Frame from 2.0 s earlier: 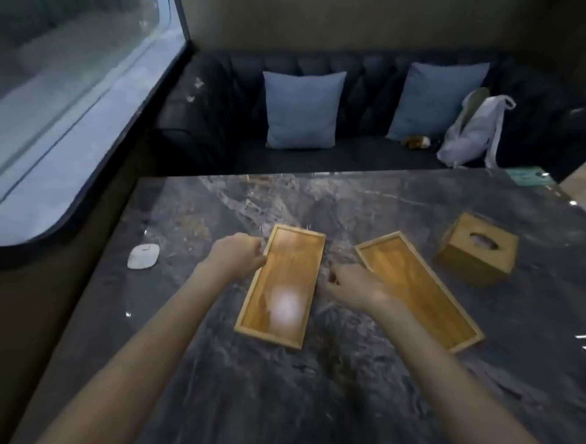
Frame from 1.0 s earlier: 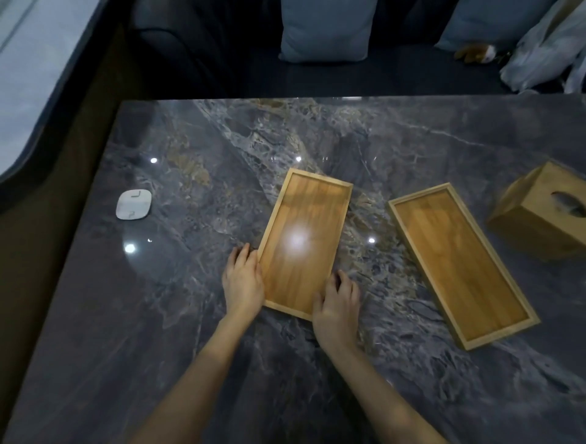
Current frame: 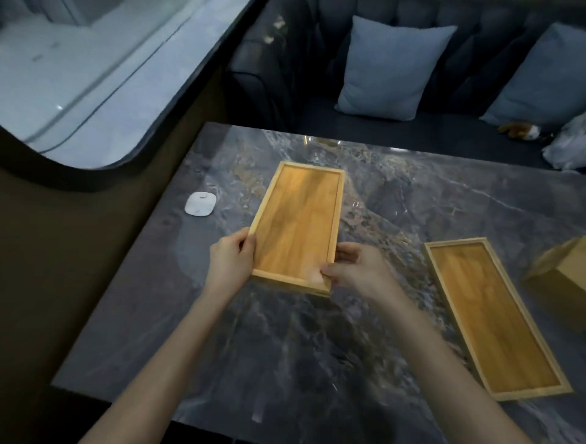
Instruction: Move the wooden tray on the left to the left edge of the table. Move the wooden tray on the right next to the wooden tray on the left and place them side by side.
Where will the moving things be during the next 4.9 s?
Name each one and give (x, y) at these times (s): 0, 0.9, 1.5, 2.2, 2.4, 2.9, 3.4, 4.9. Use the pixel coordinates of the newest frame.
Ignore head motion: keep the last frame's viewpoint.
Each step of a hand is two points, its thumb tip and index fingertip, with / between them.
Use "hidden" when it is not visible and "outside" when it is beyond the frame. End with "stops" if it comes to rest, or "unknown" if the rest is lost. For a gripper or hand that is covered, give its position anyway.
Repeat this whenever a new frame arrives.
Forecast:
rectangular wooden tray: (299, 224) (170, 232) stops
rectangular wooden tray: (493, 313) (493, 313) (493, 313) (493, 313) (493, 313) (493, 313) (493, 313) (481, 311)
left hand: (249, 232)/(253, 241) (126, 250)/(133, 242) (132, 252)/(134, 242) (128, 257)/(128, 237) (128, 257)/(129, 236) (127, 254)/(130, 233) (161, 238)/(161, 242) (464, 312)/(437, 275)
right hand: (320, 271)/(322, 251) (184, 274)/(192, 249) (183, 266)/(192, 244) (175, 270)/(184, 246) (176, 269)/(184, 248) (177, 269)/(185, 253) (208, 273)/(214, 278) (552, 377)/(556, 366)

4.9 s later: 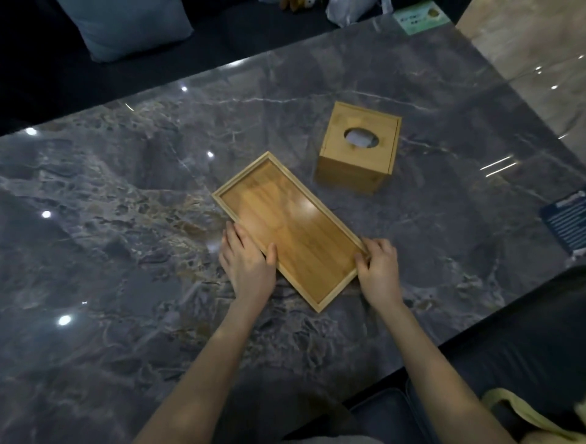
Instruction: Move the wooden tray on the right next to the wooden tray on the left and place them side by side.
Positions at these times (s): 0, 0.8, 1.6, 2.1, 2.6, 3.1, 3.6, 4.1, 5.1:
rectangular wooden tray: (291, 230) (272, 226) (25, 302) outside outside outside outside outside outside
left hand: (272, 244)/(234, 223) (241, 238)/(239, 230) (0, 315)/outside outside outside outside outside outside outside
right hand: (359, 253)/(362, 239) (342, 246)/(343, 233) (149, 305)/(143, 273) (54, 373)/(61, 345) (38, 386)/(48, 358) (29, 380)/(42, 358) (36, 381)/(46, 358) (31, 386)/(37, 361) (20, 400)/(36, 370)

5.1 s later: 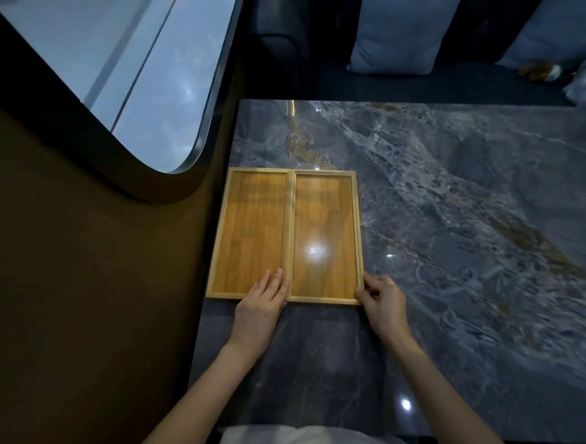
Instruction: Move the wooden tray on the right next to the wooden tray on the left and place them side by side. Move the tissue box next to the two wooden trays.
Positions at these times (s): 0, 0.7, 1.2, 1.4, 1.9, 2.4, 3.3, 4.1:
rectangular wooden tray: (324, 235) (336, 230) stops
wooden tissue box: outside outside outside outside outside (571, 228) (527, 168) (306, 250)
left hand: (278, 318)/(284, 287) (299, 292)/(289, 281) (476, 219)/(453, 218) outside/(570, 201) outside outside outside (366, 314)/(371, 325)
right hand: (358, 287)/(365, 272) (364, 287)/(364, 292) (565, 275)/(556, 279) outside outside outside outside (434, 278)/(408, 261)

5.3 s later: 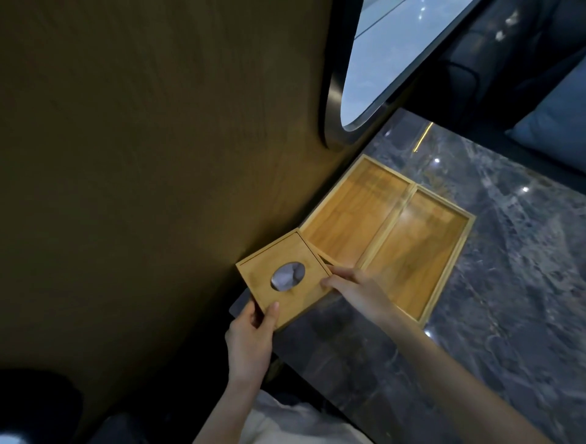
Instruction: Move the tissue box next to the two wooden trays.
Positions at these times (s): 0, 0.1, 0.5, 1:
wooden tissue box: (287, 278) (286, 276) (284, 268) (285, 264)
left hand: (278, 302)/(279, 300) (278, 304)/(277, 296) (282, 297)/(267, 285) (283, 292)/(265, 284)
right hand: (323, 279)/(317, 270) (321, 275)/(320, 269) (316, 261)/(309, 254) (313, 256)/(310, 248)

